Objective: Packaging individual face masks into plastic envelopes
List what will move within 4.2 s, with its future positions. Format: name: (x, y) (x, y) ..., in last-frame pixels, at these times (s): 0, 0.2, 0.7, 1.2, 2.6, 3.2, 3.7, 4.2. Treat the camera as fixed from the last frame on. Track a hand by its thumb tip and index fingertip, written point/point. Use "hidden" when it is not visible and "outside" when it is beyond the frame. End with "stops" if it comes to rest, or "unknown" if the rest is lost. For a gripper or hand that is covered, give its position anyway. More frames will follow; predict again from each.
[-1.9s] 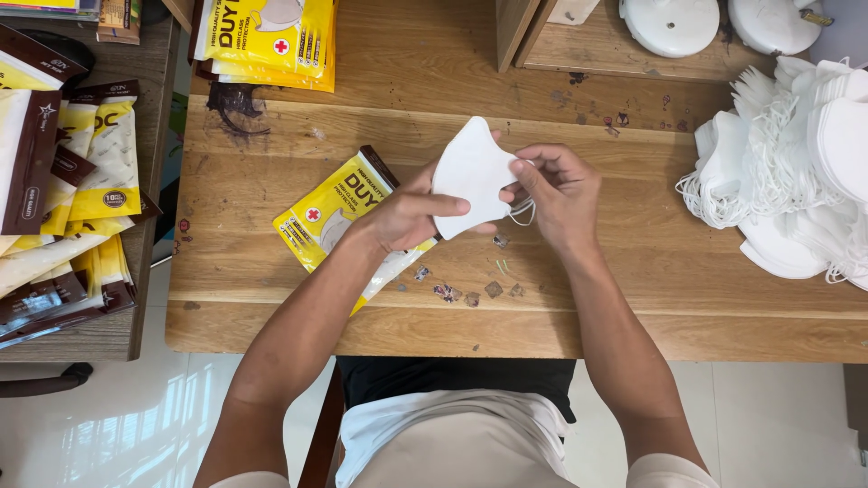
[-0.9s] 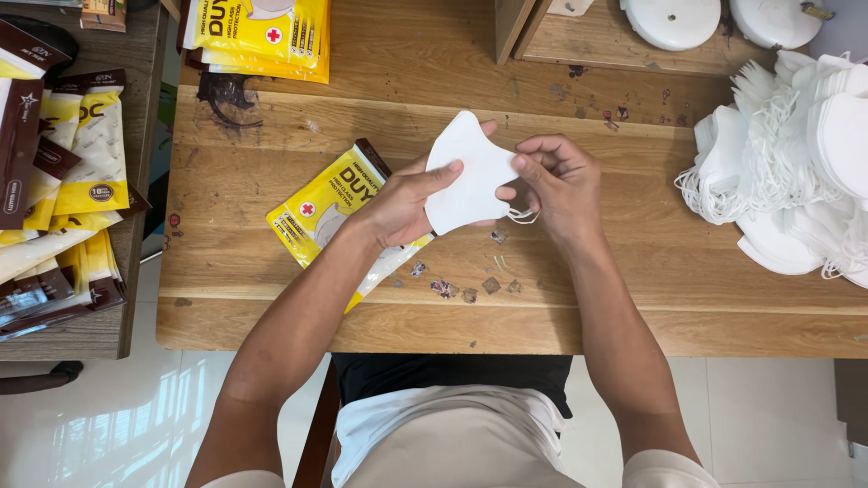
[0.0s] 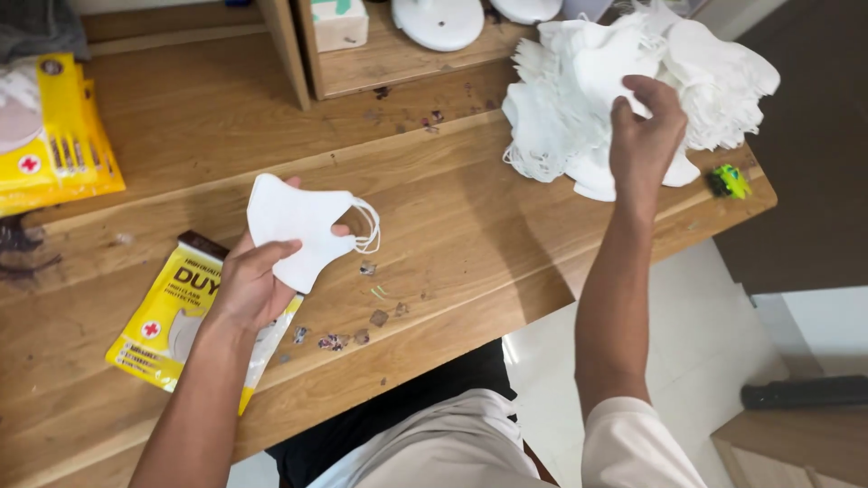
stack of white face masks: (296, 230) (300, 234) (302, 239) (307, 236) (287, 210) (289, 218) (280, 220) (263, 216)
white folded face mask: (610, 68) (610, 68) (608, 71) (662, 14) (293, 223) (292, 220) (283, 220) (269, 217)
left hand: (302, 246)/(301, 183) (308, 247)/(306, 191) (305, 237)/(309, 193) (306, 230)/(314, 195) (201, 204)/(286, 168) (259, 199)/(284, 175) (277, 211)/(284, 178) (243, 198)/(262, 170)
right hand: (621, 101)/(622, 80) (636, 88)/(661, 64) (611, 79)/(636, 55) (683, 12)/(698, 13) (312, 205)/(326, 210) (313, 207)/(324, 212) (307, 204)/(321, 214) (309, 260)/(292, 233)

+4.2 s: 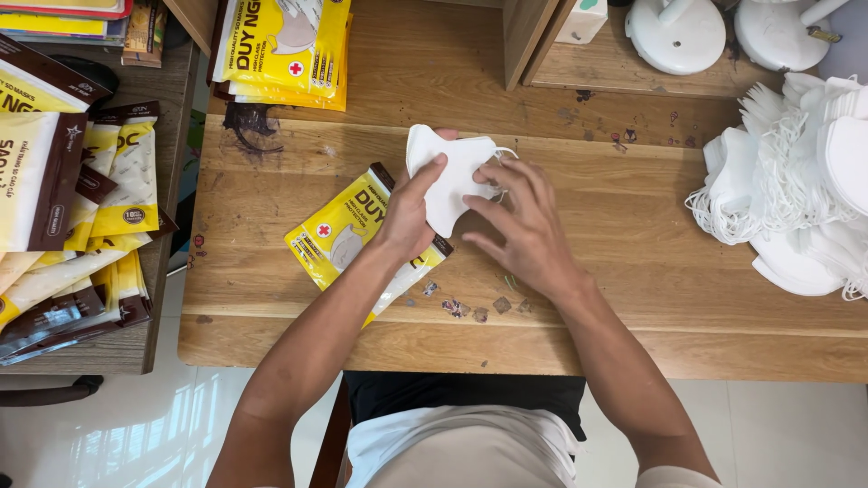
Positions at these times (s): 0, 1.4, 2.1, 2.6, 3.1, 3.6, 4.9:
stack of white face masks: (448, 176) (451, 182) (458, 191) stops
white folded face mask: (848, 165) (848, 165) (848, 165) (848, 165) (848, 165) (848, 165) (866, 162)
left hand: (444, 155)/(463, 136) (465, 167)/(472, 150) (462, 177)/(478, 154) stops
right hand: (465, 230)/(466, 201) (492, 224)/(508, 175) (823, 192)/outside (831, 191)/outside (853, 189)/outside (851, 169)/outside (863, 161)/outside

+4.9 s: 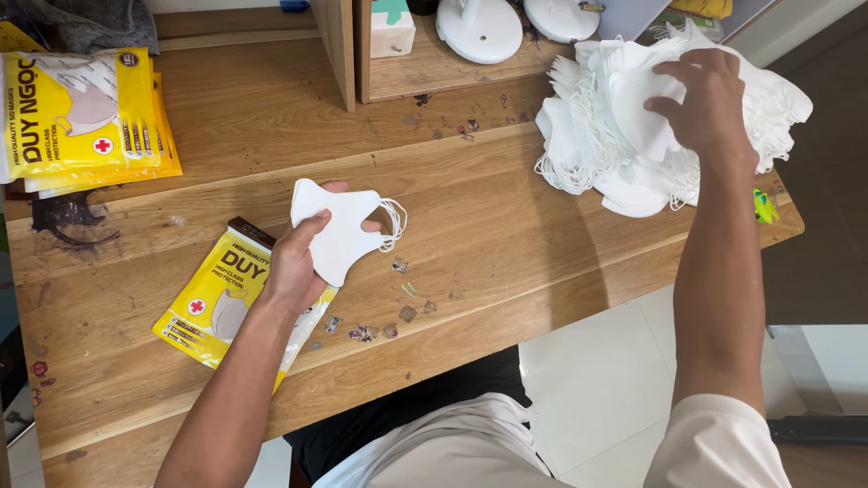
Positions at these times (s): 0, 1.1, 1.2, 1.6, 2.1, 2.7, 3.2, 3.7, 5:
stack of white face masks: (334, 226) (335, 227) (325, 226) (338, 231) (345, 240) (332, 234) stops
white folded face mask: (644, 106) (439, 166) (354, 246) (331, 246) (341, 243) hidden hidden hidden hidden
white folded face mask: hidden (650, 104) (650, 104) (650, 104) (650, 104) (650, 104) (650, 104) (650, 104) (431, 113)
left hand: (331, 212)/(343, 187) (272, 190)/(344, 181) (286, 188)/(351, 177) (292, 194)/(365, 189) (352, 230)/(370, 210) (339, 230)/(347, 196) (330, 234)/(344, 187) (325, 237)/(344, 193) (309, 202)/(340, 180)
right hand: (648, 103)/(656, 70) (479, 155)/(489, 143) (404, 204)/(401, 198) (379, 217)/(375, 218) (367, 221)/(367, 220) (397, 193)/(379, 149) (382, 196)/(375, 195) (564, 103)/(563, 98) (458, 139)/(455, 126)

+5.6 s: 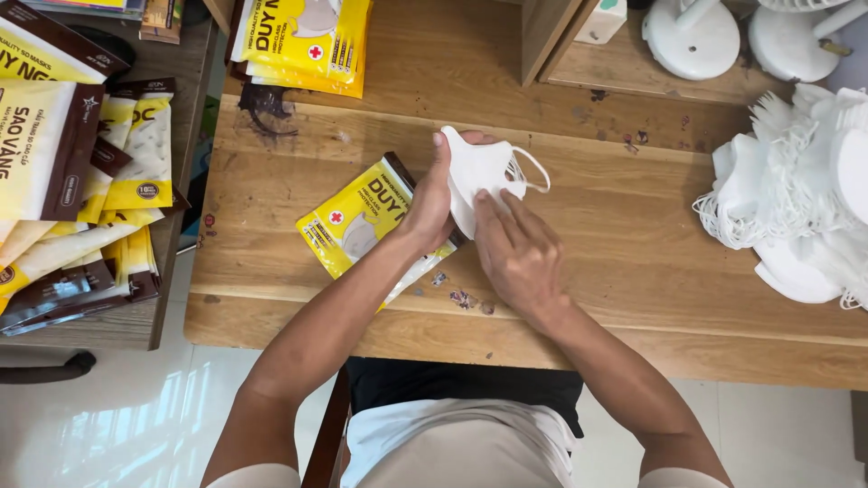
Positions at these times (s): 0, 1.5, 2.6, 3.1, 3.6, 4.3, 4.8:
stack of white face masks: (475, 176) (483, 204) (478, 196) (472, 191) (486, 210) (502, 214) (503, 235)
white folded face mask: (477, 179) (483, 204) hidden hidden hidden hidden hidden
left hand: (435, 129)/(489, 128) (494, 195)/(519, 165) (475, 184)/(512, 162) (461, 161)/(496, 150) (505, 212)/(530, 181) (505, 250)/(535, 200) (514, 247)/(551, 219)
right hand: (485, 217)/(477, 202) (522, 191)/(517, 188) (541, 193)/(536, 168) (549, 179)/(541, 160) (520, 199)/(526, 165) (523, 196)/(522, 187) (528, 198)/(530, 193)

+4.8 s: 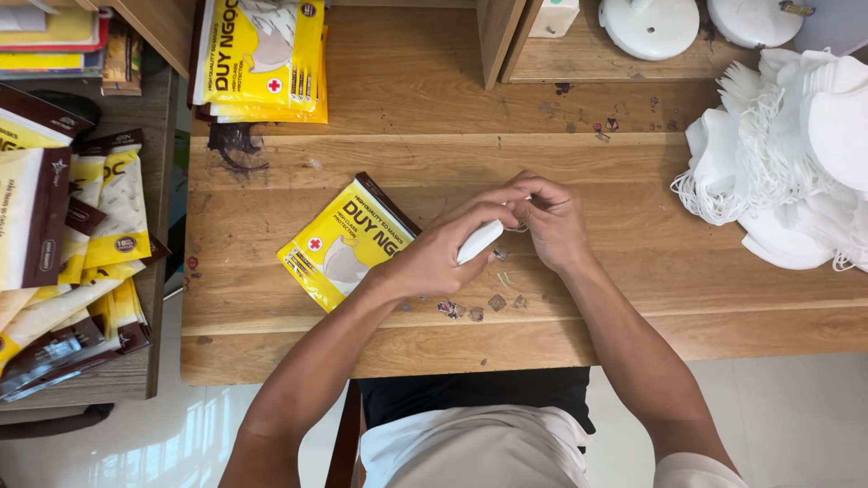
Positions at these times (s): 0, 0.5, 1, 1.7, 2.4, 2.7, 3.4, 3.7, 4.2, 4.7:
stack of white face masks: (480, 241) (454, 217) (468, 217) (464, 219) (462, 206) (475, 202) (462, 203) (470, 236) (473, 237) (462, 233)
white folded face mask: (838, 138) (838, 138) (838, 138) outside (549, 153) (479, 209) (465, 211) hidden hidden hidden
left hand: (490, 253)/(520, 222) (461, 210)/(478, 176) (469, 222)/(483, 184) (473, 213)/(480, 181) (439, 167)/(466, 153) (434, 179)/(482, 159) (459, 194)/(476, 174) (476, 215)/(497, 198) (485, 238)/(504, 208) (460, 219)/(487, 194)
right hand: (502, 201)/(503, 195) (521, 192)/(515, 177) (809, 151)/outside outside (561, 179)/(561, 179) (464, 235)/(460, 222) (443, 250)/(445, 235) (513, 223)/(536, 162) (532, 216)/(521, 193) (554, 211)/(547, 195)

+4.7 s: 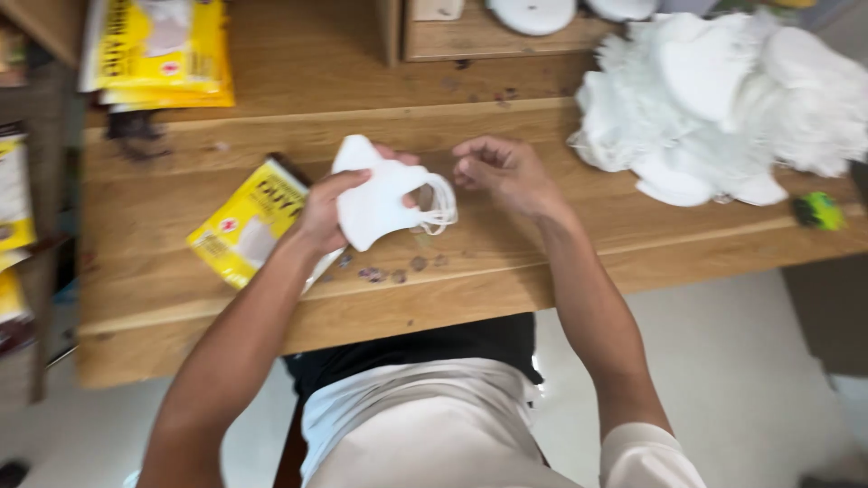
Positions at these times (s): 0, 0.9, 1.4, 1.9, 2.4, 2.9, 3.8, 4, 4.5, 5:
stack of white face masks: (376, 194) (395, 197) (391, 200) (394, 201) (393, 203) (397, 190) (385, 166) (375, 179) (377, 181) (368, 178)
white folded face mask: (705, 75) (705, 75) (692, 69) (701, 68) (788, 43) (501, 148) (394, 173) (383, 185) hidden hidden
left hand: (370, 177)/(397, 155) (390, 158)/(419, 166) (384, 153)/(418, 168) (390, 159)/(416, 167) (385, 163)/(414, 169) (364, 151)/(404, 148) (340, 142)/(397, 133) (358, 140)/(380, 131) (368, 178)/(385, 137) (359, 177)/(383, 137)
right hand: (463, 167)/(456, 154) (676, 98)/(709, 72) (674, 97)/(699, 80) (683, 97)/(698, 84) (815, 64)/(822, 53) (523, 152)/(523, 145) (362, 201)/(361, 192) (436, 164)/(429, 182) (432, 170)/(447, 176) (435, 167)/(446, 129)

